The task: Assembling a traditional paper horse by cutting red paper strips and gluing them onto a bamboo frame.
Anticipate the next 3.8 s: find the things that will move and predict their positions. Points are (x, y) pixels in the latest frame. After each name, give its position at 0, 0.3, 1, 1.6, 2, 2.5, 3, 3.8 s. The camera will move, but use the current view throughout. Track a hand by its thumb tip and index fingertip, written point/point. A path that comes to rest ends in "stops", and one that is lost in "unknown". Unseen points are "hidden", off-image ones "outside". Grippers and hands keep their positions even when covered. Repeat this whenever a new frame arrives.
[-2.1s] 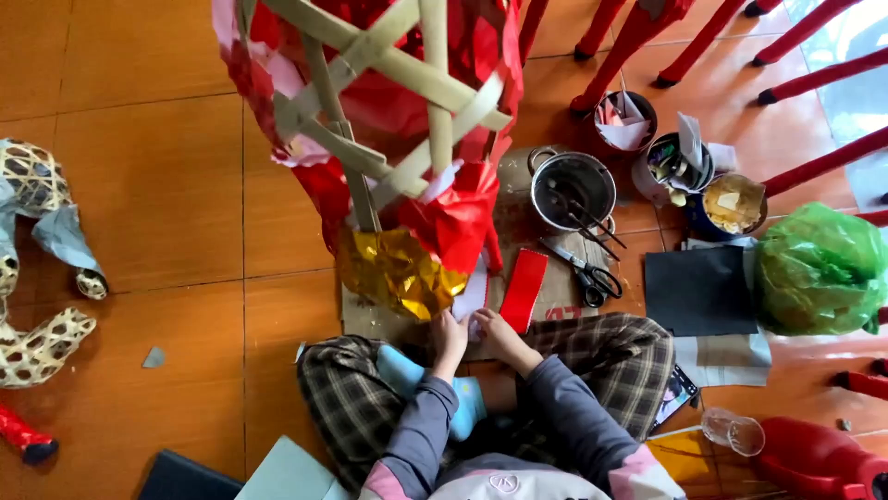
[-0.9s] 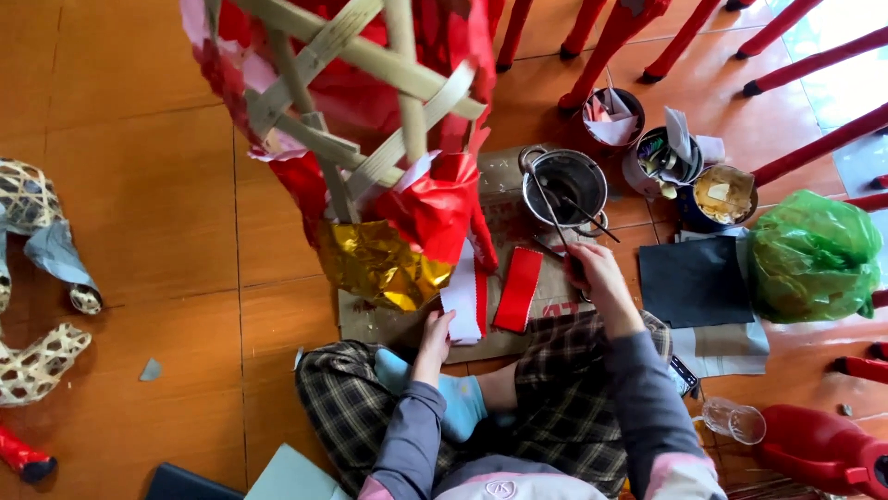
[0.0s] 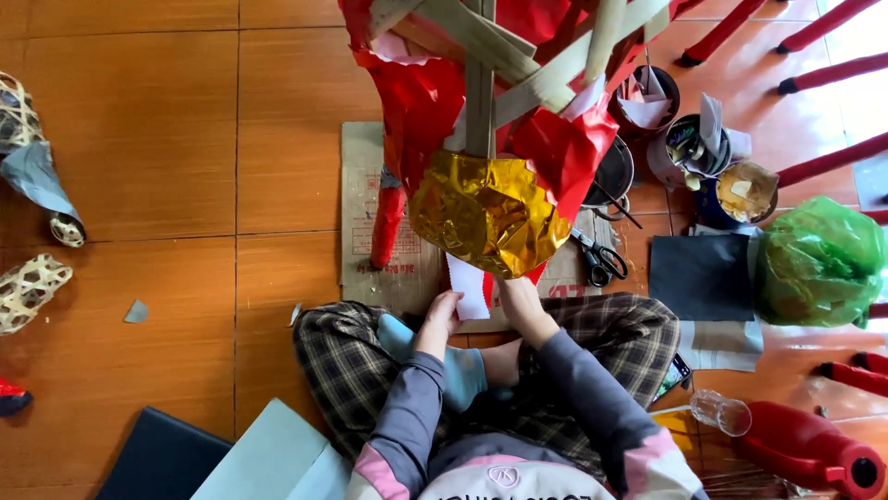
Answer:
thin glue brush: (514, 287) (495, 315) (494, 278) (506, 266) (501, 271) (576, 236) (633, 242) (633, 242)
red paper strip with white back: (468, 287) (466, 290) (471, 295) (472, 295) (470, 287) (474, 260) (476, 251) (506, 294)
left hand: (467, 289)/(457, 287) (457, 284)/(456, 288) (465, 303)/(464, 308) (473, 304)/(473, 301) (477, 315)/(477, 305) (476, 293)/(478, 283) (465, 259)/(476, 249) (346, 354)/(343, 328)
right hand: (490, 261)/(494, 295) (527, 337)/(521, 335) (510, 299)/(497, 281) (518, 294)/(504, 267) (526, 298)/(505, 280) (566, 279)/(565, 256) (518, 285)/(501, 271) (794, 325)/(750, 306)

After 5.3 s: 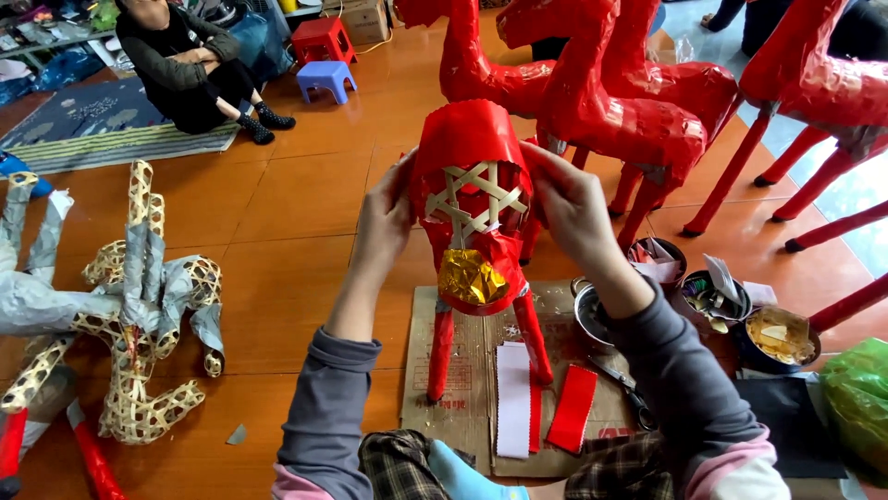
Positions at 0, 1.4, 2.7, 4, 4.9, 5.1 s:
thin glue brush: hidden hidden (599, 329) (488, 370) (542, 454) (527, 416)
red paper strip with white back: (513, 400) (513, 400) (513, 398) (503, 403) (508, 406) (514, 419)
left hand: (417, 172)/(427, 146) (384, 301)/(387, 290) (503, 429)/(499, 425) (508, 422)/(498, 425) (503, 429)/(501, 436) (519, 441)/(514, 443)
right hand: (533, 173)/(516, 144) (592, 254)/(576, 247) (619, 364)/(607, 374) (524, 400)/(511, 388) outside/(576, 489) (579, 479)/(561, 450)

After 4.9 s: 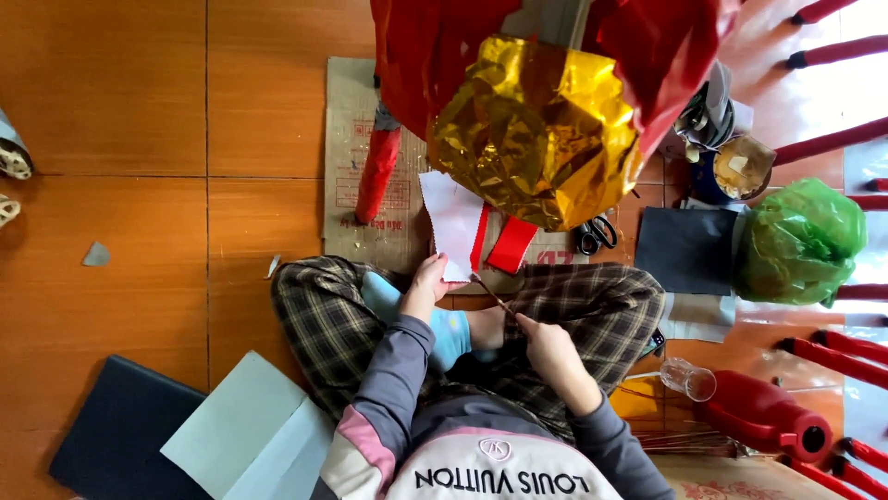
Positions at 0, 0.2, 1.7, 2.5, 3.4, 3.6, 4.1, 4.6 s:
thin glue brush: (495, 297) (485, 260) (483, 214) (705, 221) (705, 221) (705, 221) hidden hidden
red paper strip with white back: (450, 226) (455, 239) (460, 243) (508, 235) hidden hidden hidden outside
left hand: (443, 252)/(438, 255) (459, 263)/(451, 260) (455, 268)/(458, 266) (476, 231)/(486, 227) unknown
right hand: (530, 331)/(515, 314) (521, 309)/(508, 281) (499, 247)/(487, 225) (530, 251)/(525, 235) unknown

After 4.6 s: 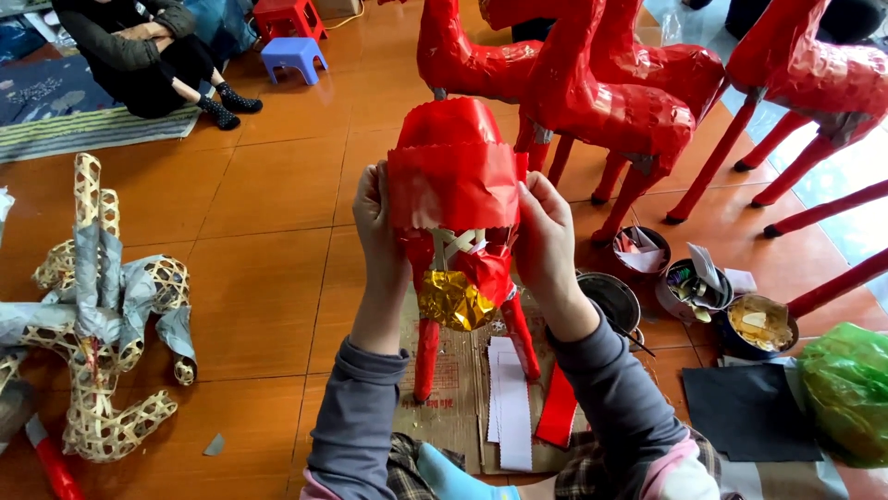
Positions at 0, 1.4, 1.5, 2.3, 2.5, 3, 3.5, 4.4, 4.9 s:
thin glue brush: hidden hidden hidden (588, 320) (588, 317) (534, 394) (532, 431) (515, 394) (531, 413)
red paper strip with white back: (513, 410) (513, 410) (513, 410) (513, 397) (509, 396) (500, 428) (508, 438) (505, 421) (507, 425)
left hand: (382, 165)/(405, 190) (388, 263)/(372, 232) (370, 301)/(359, 289) (500, 429)/(491, 427) (490, 424)/(486, 424) (486, 426)/(484, 428) (505, 431)/(506, 431) (504, 429)/(503, 437) (508, 435)/(508, 442)
right hand: (517, 183)/(512, 199) (569, 250)/(539, 234) (571, 271)/(554, 273) (603, 348)/(597, 337) (605, 348)/(595, 339) (556, 415)/(542, 401) (544, 447)/(534, 435) (528, 420)/(520, 401) (548, 441)/(539, 419)

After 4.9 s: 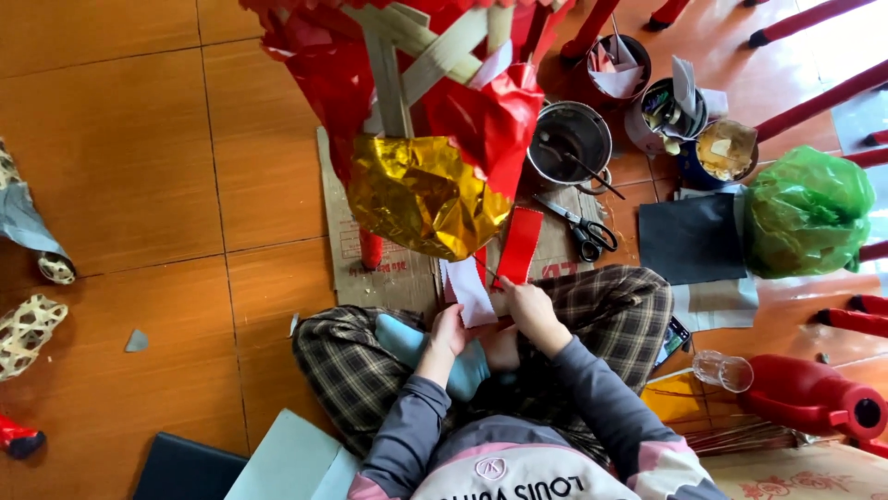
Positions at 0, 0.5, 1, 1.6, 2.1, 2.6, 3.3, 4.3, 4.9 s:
thin glue brush: (493, 274) (486, 254) (573, 172) (619, 228) stops
red paper strip with white back: (469, 290) (468, 280) (479, 243) (478, 276) (486, 202) (419, 16) (402, 22) (397, 26) (401, 41)
left hand: (469, 299)/(468, 303) (467, 297)/(469, 297) (467, 243)/(468, 240) (457, 282)/(445, 271) (46, 229)/(148, 169) outside/(235, 14) outside outside (312, 58)/outside
right hand: (510, 299)/(501, 279) (528, 289)/(509, 267) (558, 212)/(548, 203) (527, 267)/(515, 267) outside outside outside outside (540, 47)/outside

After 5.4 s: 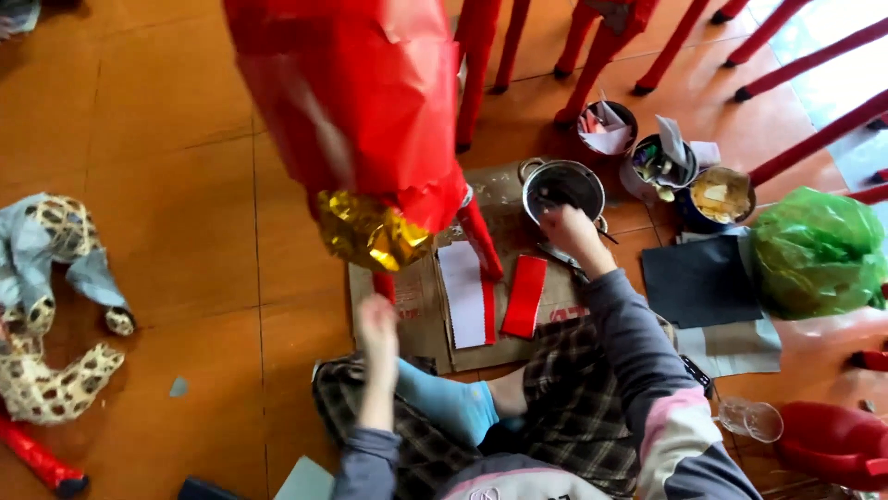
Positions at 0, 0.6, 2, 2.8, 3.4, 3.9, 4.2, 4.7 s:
thin glue brush: (551, 247) (546, 244) hidden (492, 350) (498, 329) (503, 307) (507, 293) (577, 233)
red paper strip with white back: (462, 294) (465, 288) (463, 316) (460, 329) (458, 328) (459, 316) (448, 310) (462, 296)
left hand: (386, 305)/(377, 298) (467, 330)/(449, 325) (447, 321)/(448, 315) (455, 333)/(432, 327) (457, 342)/(426, 324) (458, 340)/(437, 330) (460, 330)/(445, 327) (460, 309)/(453, 298)
right hand: (543, 216)/(542, 209) (548, 268)/(550, 260) (508, 326)/(493, 320) (524, 365)/(517, 362) (475, 303)/(475, 300) (472, 296)/(472, 291) (529, 326)/(517, 304) (486, 292)/(479, 283)

